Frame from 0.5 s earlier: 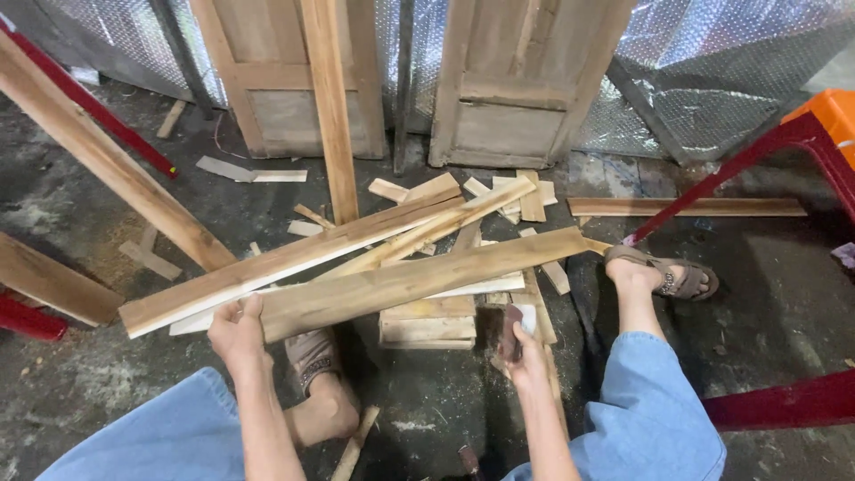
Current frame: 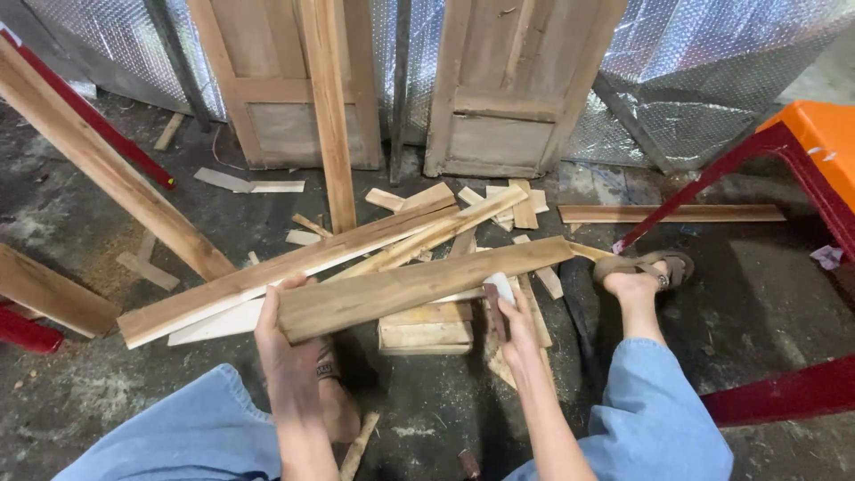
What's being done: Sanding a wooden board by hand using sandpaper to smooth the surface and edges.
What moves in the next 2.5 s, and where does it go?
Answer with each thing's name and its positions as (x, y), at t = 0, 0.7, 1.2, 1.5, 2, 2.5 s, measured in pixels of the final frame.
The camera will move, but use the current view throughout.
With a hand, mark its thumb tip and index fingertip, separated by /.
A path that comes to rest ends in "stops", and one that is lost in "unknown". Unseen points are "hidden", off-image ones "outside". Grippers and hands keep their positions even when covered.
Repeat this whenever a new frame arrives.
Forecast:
long brown wooden board: (427, 283) (419, 260) (431, 248) (433, 244) (423, 255) (435, 252)
reddish-brown sandpaper block: (496, 305) (482, 269) (480, 239) (483, 238) (441, 242) (501, 251)
left hand: (265, 288)/(291, 281) (260, 285)/(305, 281) (300, 286)/(328, 300) (307, 281)/(328, 310) (323, 284)/(351, 297) (307, 286)/(341, 298)
right hand: (498, 298)/(507, 283) (480, 288)/(488, 260) (476, 255)/(485, 233) (482, 255)/(487, 230) (454, 269)/(445, 241) (500, 273)/(501, 246)

